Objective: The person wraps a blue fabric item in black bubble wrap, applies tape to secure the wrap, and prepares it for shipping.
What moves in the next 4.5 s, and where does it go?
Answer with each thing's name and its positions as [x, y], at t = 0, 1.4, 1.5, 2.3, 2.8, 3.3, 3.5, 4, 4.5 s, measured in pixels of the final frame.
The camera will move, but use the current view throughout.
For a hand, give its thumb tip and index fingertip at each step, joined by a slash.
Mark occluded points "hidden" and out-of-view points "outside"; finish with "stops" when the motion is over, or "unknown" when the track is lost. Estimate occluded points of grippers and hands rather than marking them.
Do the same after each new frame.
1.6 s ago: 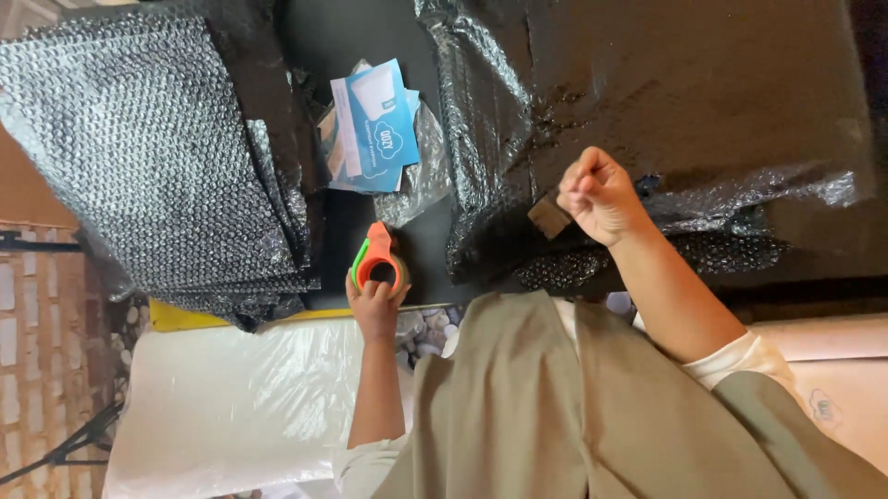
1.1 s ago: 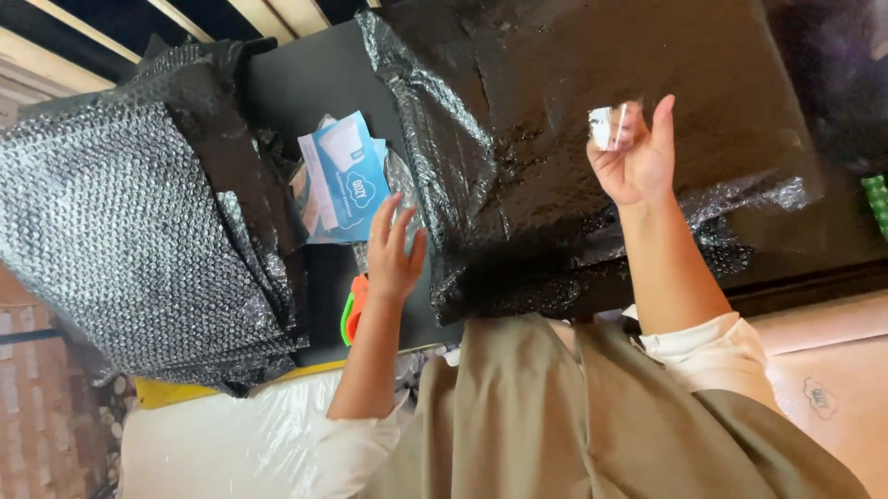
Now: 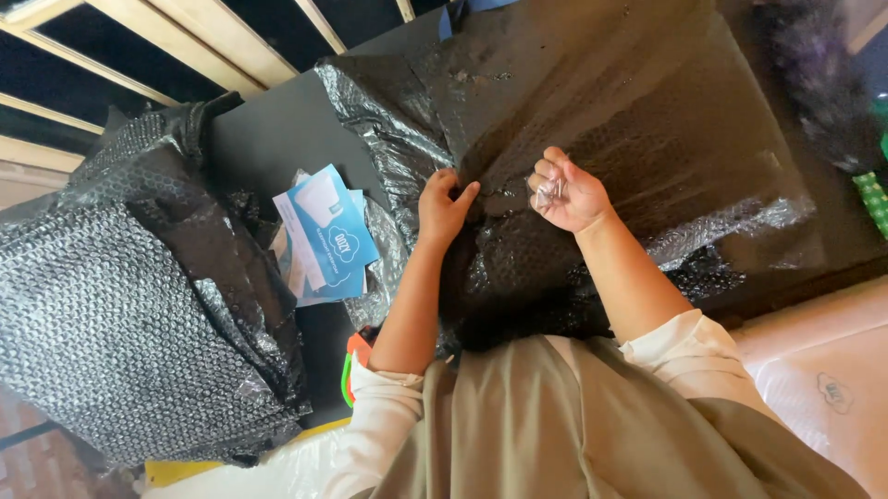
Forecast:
black bubble-wrapped package: [569, 152] [548, 158] [545, 158] [548, 164] [544, 168] [544, 168] [545, 169] [557, 175] [569, 161]
strip of clear tape: [549, 190] [498, 192] [497, 198] [484, 230] [481, 233] [477, 231] [472, 239] [480, 229] [490, 219]
left hand: [476, 185]/[461, 193] [474, 192]/[475, 202] [473, 196]/[471, 204] [472, 214]/[469, 225] [457, 229]/[451, 237] [458, 232]/[449, 239] [456, 234]/[447, 241] [488, 274]/[475, 231] [469, 327]/[414, 284]
right hand: [566, 162]/[565, 167] [518, 171]/[527, 170] [519, 184]/[527, 181] [507, 225]/[511, 219] [504, 223]/[513, 210] [492, 229]/[489, 213] [473, 266]/[474, 224] [476, 294]/[477, 224] [772, 163]/[803, 129]

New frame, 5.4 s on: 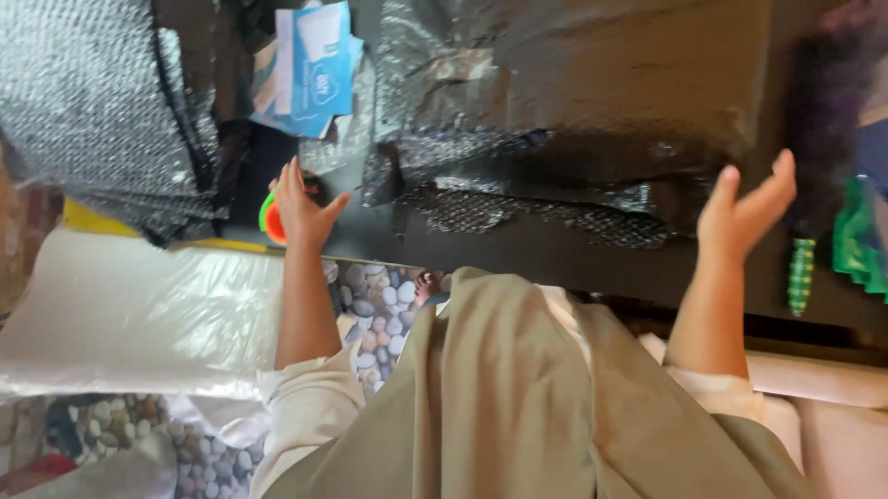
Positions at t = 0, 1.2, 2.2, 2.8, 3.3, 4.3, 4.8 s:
orange and green tape dispenser: [277, 215] [357, 254] [404, 234] [409, 253] [398, 257] [312, 306] [233, 362]
strip of clear tape: hidden hidden hidden [378, 233] [408, 203] [314, 280] [251, 253]
left hand: [347, 196]/[293, 160] [347, 290]/[321, 241] [400, 270]/[389, 267] [386, 300]/[383, 263] [373, 291]/[362, 289] [302, 346]/[290, 350] [207, 398]/[214, 381]
right hand: [730, 173]/[783, 155] [338, 222]/[334, 213] [401, 225]/[405, 221] [419, 217]/[429, 218] [441, 186]/[455, 184] [316, 269]/[330, 267] [263, 253]/[267, 245]

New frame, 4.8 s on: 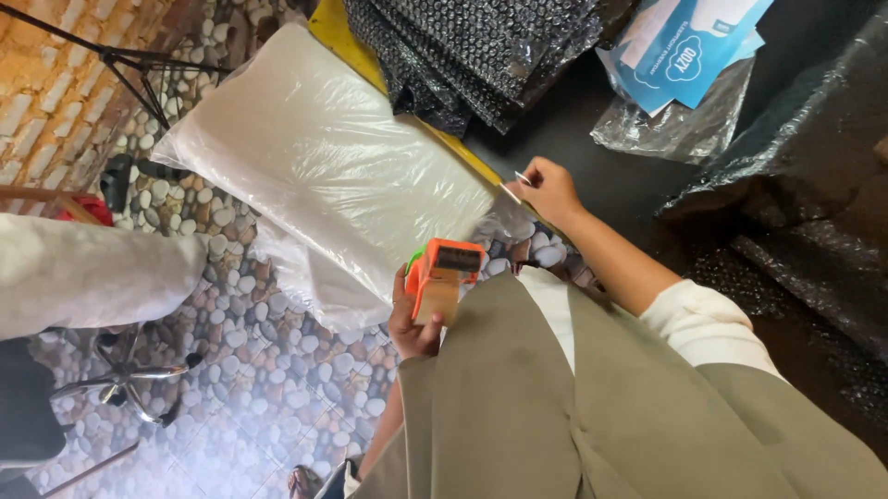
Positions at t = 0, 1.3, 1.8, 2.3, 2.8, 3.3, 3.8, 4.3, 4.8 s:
orange and green tape dispenser: [440, 280] [447, 261] [454, 258] [466, 265] [477, 272] [482, 275] [465, 278] [425, 282] [421, 269]
strip of clear tape: [516, 187] [473, 162] stops
strip of clear tape: hidden hidden hidden hidden hidden [536, 229] [513, 258] [516, 223] [503, 184]
left hand: [442, 318]/[435, 297] [450, 295]/[438, 276] [463, 289]/[448, 282] [478, 296]/[453, 301] [482, 296]/[463, 292] [484, 304]/[467, 302] [465, 311]/[455, 304] [430, 314]/[412, 274] [418, 291]/[400, 265]
right hand: [512, 188]/[521, 184] [458, 248]/[457, 213] [473, 241]/[473, 233] [494, 252]/[502, 250] [508, 266]/[513, 261] [545, 209]/[551, 204] [499, 253]/[499, 249] [524, 211]/[530, 206] [502, 179]/[508, 172]

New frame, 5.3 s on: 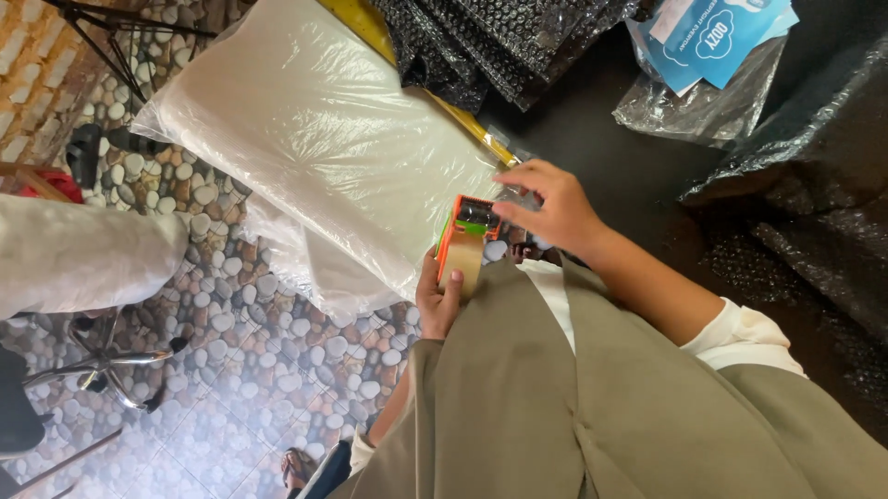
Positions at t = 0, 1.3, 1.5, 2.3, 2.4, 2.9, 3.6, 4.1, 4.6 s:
orange and green tape dispenser: [463, 243] [496, 249] [503, 249] [523, 270] [517, 272] [506, 279] [478, 264] [523, 248] [631, 266]
strip of clear tape: hidden hidden [569, 224] [551, 242] [547, 244] [552, 245] [540, 185] [543, 198] [543, 198]
left hand: [457, 270]/[439, 245] [497, 265]/[481, 270] [508, 275]/[486, 275] [517, 304]/[504, 298] [513, 306]/[501, 300] [501, 310]/[498, 297] [464, 290]/[453, 258] [514, 281]/[505, 265] [623, 299]/[601, 294]
right hand: [496, 201]/[498, 176] [539, 249]/[544, 242] [595, 217]/[601, 211] [548, 230]/[554, 227] [542, 238]/[547, 238] [553, 231]/[560, 226] [544, 191]/[571, 167] [566, 241]/[574, 209] [694, 268]/[708, 262]

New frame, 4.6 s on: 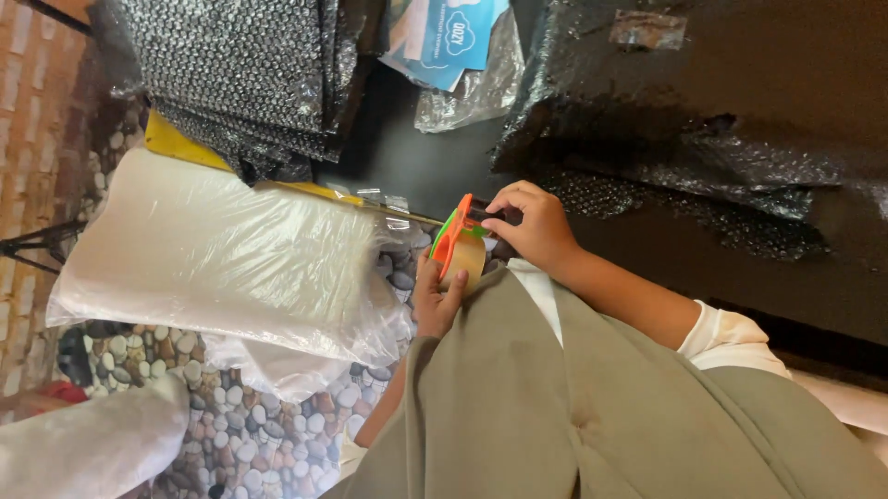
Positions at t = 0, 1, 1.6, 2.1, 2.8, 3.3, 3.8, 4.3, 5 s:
orange and green tape dispenser: [459, 241] [485, 272] [486, 268] [471, 266] [435, 269] [393, 275] [326, 279] [363, 272] [423, 251]
strip of clear tape: hidden hidden [512, 242] [520, 226] [472, 212] [442, 245] [427, 220] stops
left hand: [464, 272]/[451, 276] [495, 286]/[483, 300] [482, 297]/[472, 283] [484, 287]/[461, 290] [437, 294]/[422, 301] [399, 302]/[389, 296] [322, 307]/[313, 295] [349, 301]/[355, 291] [435, 280]/[423, 284]
right hand: [484, 222]/[489, 212] [511, 263]/[514, 257] [521, 228]/[530, 224] [537, 201]/[548, 195] [470, 191]/[480, 190] [435, 244]/[436, 241] [425, 218]/[431, 209] [408, 204]/[421, 185] [436, 220]/[443, 219]

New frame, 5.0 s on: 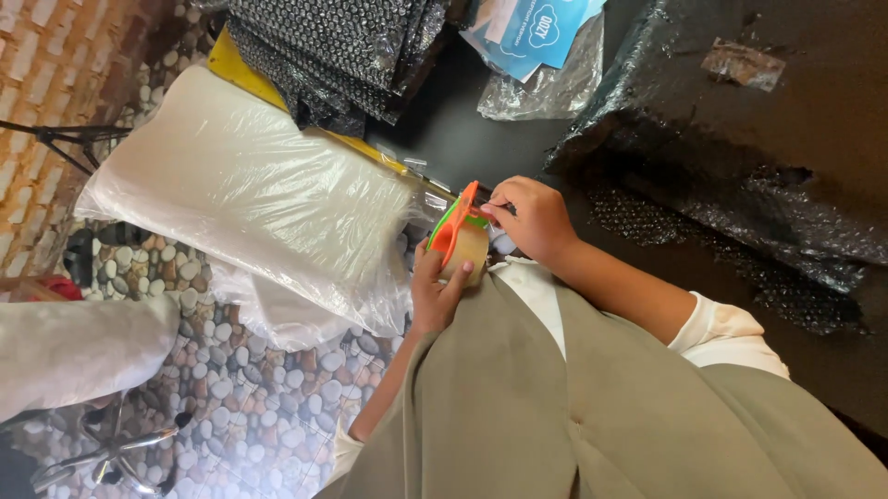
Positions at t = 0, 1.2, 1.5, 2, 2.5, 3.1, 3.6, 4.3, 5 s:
orange and green tape dispenser: [462, 234] [496, 244] [491, 249] [465, 257] [374, 240] [398, 228] [442, 231] [491, 253] [583, 296]
strip of clear tape: hidden [552, 189] [525, 200] [528, 239] [492, 222] [496, 213] hidden hidden [498, 215]
left hand: [467, 265]/[453, 267] [502, 279]/[477, 279] [486, 285]/[471, 282] [470, 300]/[455, 288] [378, 274]/[356, 252] [390, 264]/[374, 238] [436, 264]/[429, 260] [495, 278]/[467, 284] [577, 320]/[558, 315]
right hand: [487, 206]/[495, 206] [570, 161]/[581, 164] [522, 177]/[530, 181] [515, 237]/[515, 233] [488, 225]/[495, 215] [491, 212]/[514, 185] [463, 219]/[473, 195] [527, 242]/[537, 243] [681, 238]/[697, 244]

